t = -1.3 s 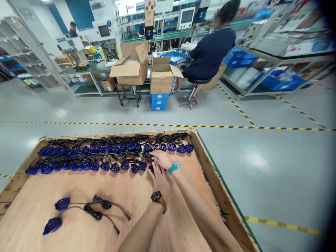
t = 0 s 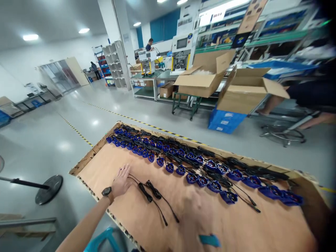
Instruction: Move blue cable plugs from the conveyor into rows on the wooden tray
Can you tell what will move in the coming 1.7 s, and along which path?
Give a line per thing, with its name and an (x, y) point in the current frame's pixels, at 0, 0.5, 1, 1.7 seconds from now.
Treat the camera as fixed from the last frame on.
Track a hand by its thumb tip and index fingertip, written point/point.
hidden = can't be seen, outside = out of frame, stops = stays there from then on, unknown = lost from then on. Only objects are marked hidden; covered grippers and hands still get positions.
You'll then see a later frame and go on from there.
pair of blue plugs with black cables: (128, 178) (119, 186) (125, 191) (243, 233)
left hand: (132, 182)/(131, 168) (115, 200)/(127, 182) (124, 199)/(133, 194) (258, 251)/(251, 235)
right hand: (192, 195)/(190, 189) (150, 205)/(148, 194) (156, 214)/(157, 202) (286, 233)/(273, 217)

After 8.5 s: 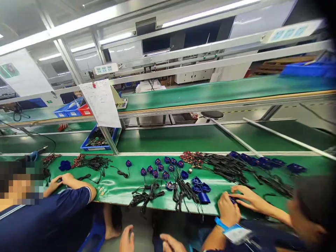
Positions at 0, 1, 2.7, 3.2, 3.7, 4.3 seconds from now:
pair of blue plugs with black cables: (146, 172) (143, 162) hidden hidden hidden hidden
pair of blue plugs with black cables: (155, 172) (152, 161) (148, 139) hidden hidden hidden
left hand: (130, 232)/(133, 227) (141, 176)/(143, 168) unknown
right hand: (164, 238)/(158, 228) (150, 171)/(148, 162) (142, 139)/(155, 135) outside unknown

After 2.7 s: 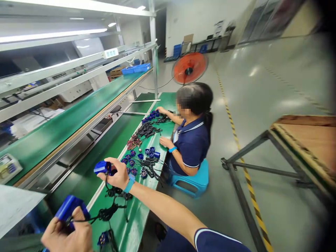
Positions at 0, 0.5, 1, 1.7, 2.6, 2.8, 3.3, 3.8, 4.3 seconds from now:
pair of blue plugs with black cables: (104, 169) (267, 168) hidden hidden hidden hidden hidden hidden hidden
right hand: (96, 178)/(104, 161) (211, 171)/(221, 150) unknown

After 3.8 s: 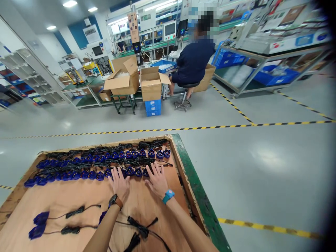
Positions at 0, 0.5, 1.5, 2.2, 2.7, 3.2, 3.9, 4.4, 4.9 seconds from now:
pair of blue plugs with black cables: (104, 218) (104, 218) (107, 212) (95, 226) (102, 226) (105, 223) (111, 228) outside outside
left hand: (129, 175)/(120, 167) (124, 174)/(116, 166) (110, 213)/(114, 200) (126, 205)/(124, 197) (99, 222)/(110, 211) (110, 216)/(121, 202) (122, 226)/(125, 209) outside/(125, 226) outside/(136, 235)
right hand: (147, 180)/(147, 166) (141, 183)/(140, 168) (148, 209)/(146, 208) (151, 219)/(150, 217) (155, 229)/(151, 217) (135, 250)/(129, 233) (158, 216)/(157, 212) unknown

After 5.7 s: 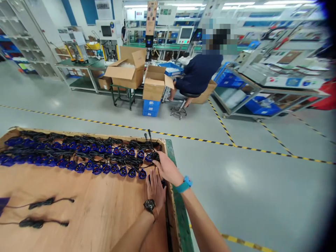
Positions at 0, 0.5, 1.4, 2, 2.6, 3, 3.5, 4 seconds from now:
pair of blue plugs with black cables: (4, 206) (4, 206) (4, 206) (4, 206) (4, 206) (4, 206) outside outside
pair of blue plugs with black cables: (157, 177) (153, 174) (157, 174) (147, 174) (152, 181) hidden hidden hidden
left hand: (165, 186)/(158, 174) (164, 183)/(159, 169) (142, 167)/(143, 159) (145, 179)/(146, 168) (55, 245)/(56, 233) (1, 237)/outside (12, 212)/(15, 194) (7, 185)/outside
right hand: (155, 161)/(153, 153) (148, 162)/(144, 155) (157, 163)/(153, 157) (153, 179)/(148, 169) (128, 195)/(131, 182) (45, 222)/(54, 201) (51, 197)/(54, 192) outside/(3, 167)

